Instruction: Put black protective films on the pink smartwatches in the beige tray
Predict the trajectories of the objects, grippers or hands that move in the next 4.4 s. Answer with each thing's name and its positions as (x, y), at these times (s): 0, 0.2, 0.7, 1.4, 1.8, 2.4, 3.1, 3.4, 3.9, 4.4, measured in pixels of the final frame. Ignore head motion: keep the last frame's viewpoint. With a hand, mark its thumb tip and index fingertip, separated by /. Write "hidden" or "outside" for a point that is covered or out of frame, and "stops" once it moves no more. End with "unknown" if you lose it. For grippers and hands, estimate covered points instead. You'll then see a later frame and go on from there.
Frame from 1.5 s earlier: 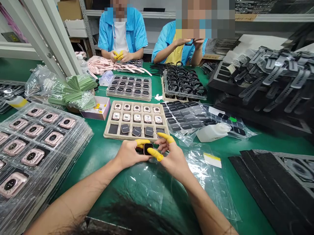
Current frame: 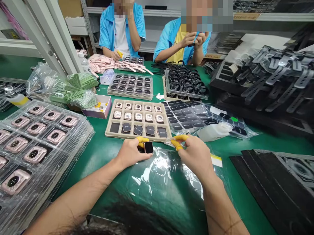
small white wipe: (169, 143) (151, 147) (162, 143) (155, 139) (186, 134) (241, 119) (229, 120) (225, 121) (181, 133) (154, 145)
right hand: (176, 143)/(173, 141) (156, 146)/(155, 146) (169, 140)/(170, 140) (155, 143)/(154, 143) (191, 134)/(191, 132) (250, 119)/(246, 115) (232, 124)/(226, 121) (228, 126)/(226, 122) (192, 138)/(181, 135) (153, 148)/(151, 147)

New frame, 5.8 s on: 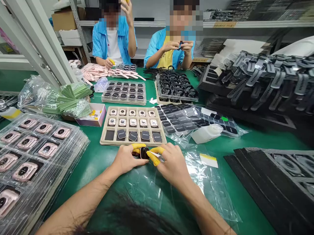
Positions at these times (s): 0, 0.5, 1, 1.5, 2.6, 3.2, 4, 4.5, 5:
small white wipe: (154, 154) (153, 154) (153, 154) (153, 154) (153, 154) (153, 154) (153, 154) (155, 152) (138, 155)
left hand: (148, 162)/(146, 147) (144, 161)/(147, 147) (145, 160)/(148, 148) (147, 160)/(147, 148) (146, 160)/(146, 148) (143, 159)/(146, 148) (147, 159)/(145, 149) (147, 159)/(145, 147) (144, 161)/(147, 149)
right hand: (157, 154)/(154, 155) (148, 154)/(145, 147) (152, 156)/(146, 151) (157, 151)/(155, 147) (160, 147)/(163, 141) (151, 154)/(145, 150) (166, 145)/(166, 139) (165, 150)/(165, 151) (147, 156)/(141, 153)

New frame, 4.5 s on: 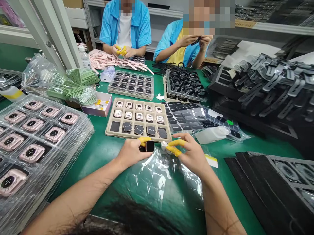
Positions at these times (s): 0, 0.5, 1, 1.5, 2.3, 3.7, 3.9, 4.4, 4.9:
small white wipe: (164, 146) (148, 148) (156, 146) (158, 145) (171, 149) (152, 147) (150, 148) (166, 148) (153, 147)
right hand: (171, 146)/(170, 147) (153, 150)/(147, 147) (158, 147)/(151, 146) (158, 142)/(157, 143) (167, 142)/(169, 145) (156, 147)/(153, 146) (150, 148)/(146, 148) (167, 149)/(165, 150) (155, 146)/(152, 146)

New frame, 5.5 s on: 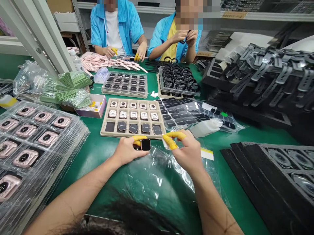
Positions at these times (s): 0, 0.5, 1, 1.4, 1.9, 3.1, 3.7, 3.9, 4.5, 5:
pink smartwatch: (146, 145) (147, 146) (146, 145) (148, 150) (150, 152) (148, 149) stops
small white wipe: (166, 142) (152, 149) (161, 142) hidden hidden hidden hidden hidden hidden hidden
black protective film: hidden hidden hidden hidden (151, 140) (149, 150) stops
left hand: (148, 153)/(146, 139) (146, 154)/(147, 141) (147, 152)/(145, 139) (150, 155)/(150, 142) (151, 159)/(154, 148) (146, 156)/(149, 143) (146, 156)/(148, 142) (146, 156)/(148, 142) (148, 156)/(148, 142) (154, 161)/(148, 142)
right hand: (166, 137)/(166, 138) (158, 150)/(148, 153) (167, 143)/(164, 143) (160, 146)/(154, 138) (159, 144)/(157, 142) (151, 146)/(153, 145) (150, 145)/(152, 144) (150, 145)/(152, 144) (151, 145)/(154, 138) (149, 146)/(147, 141)

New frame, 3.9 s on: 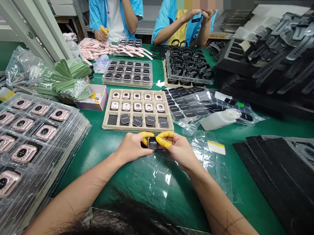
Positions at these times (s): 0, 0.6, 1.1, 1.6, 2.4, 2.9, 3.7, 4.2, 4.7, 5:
pink smartwatch: (153, 143) (152, 142) (154, 142) (160, 140) (165, 139) (110, 120) stops
pink smartwatch: (114, 106) (114, 106) (114, 106) (114, 106) (114, 106) (112, 107) (151, 136) (152, 139) (151, 139) (151, 144)
black protective film: (153, 143) (153, 142) (155, 142) (162, 141) (166, 140) (110, 120) stops
left hand: (150, 150)/(153, 136) (153, 150)/(153, 136) (160, 156)/(153, 136) (160, 148)/(154, 135) (154, 139)/(155, 140) (151, 151)/(154, 153) (156, 151)/(150, 126) (156, 148)/(154, 132) (156, 149)/(152, 132) (155, 155)/(154, 138)
right hand: (155, 139)/(157, 138) (156, 139)/(159, 132) (154, 140)/(152, 135) (161, 139)/(160, 134) (171, 137)/(167, 133) (112, 111)/(113, 109) (150, 134)/(154, 126) (153, 136)/(152, 133) (176, 137)/(174, 139) (183, 141)/(183, 138)

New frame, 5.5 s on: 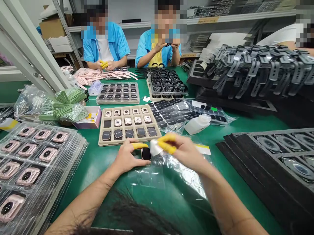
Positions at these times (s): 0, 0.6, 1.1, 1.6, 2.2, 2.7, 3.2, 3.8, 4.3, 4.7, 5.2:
pink smartwatch: (146, 153) (149, 160) (145, 153) (144, 155) (142, 148) (137, 146) (138, 149) (147, 162) (146, 160) (146, 160) (144, 157)
small white wipe: (156, 148) (165, 153) (173, 157) (148, 152) (162, 138) (171, 144) hidden hidden hidden hidden hidden
clear sheet of black films: (170, 113) (170, 113) (170, 113) (170, 113) (170, 113) (166, 113) (162, 138) (155, 174) (152, 173) stops
left hand: (148, 162)/(146, 148) (151, 171)/(150, 155) (150, 162)/(146, 146) (151, 165)/(149, 150) (148, 157)/(143, 143) (145, 154)/(139, 138) (145, 158)/(141, 141) (148, 170)/(152, 155) (151, 171)/(152, 154) (150, 171)/(151, 153) (150, 168)/(150, 151)
right hand: (160, 143)/(159, 144) (169, 138)/(174, 143) (165, 159)/(165, 160) (148, 152)/(146, 153) (165, 136)/(171, 129) (175, 120)/(176, 116) unknown

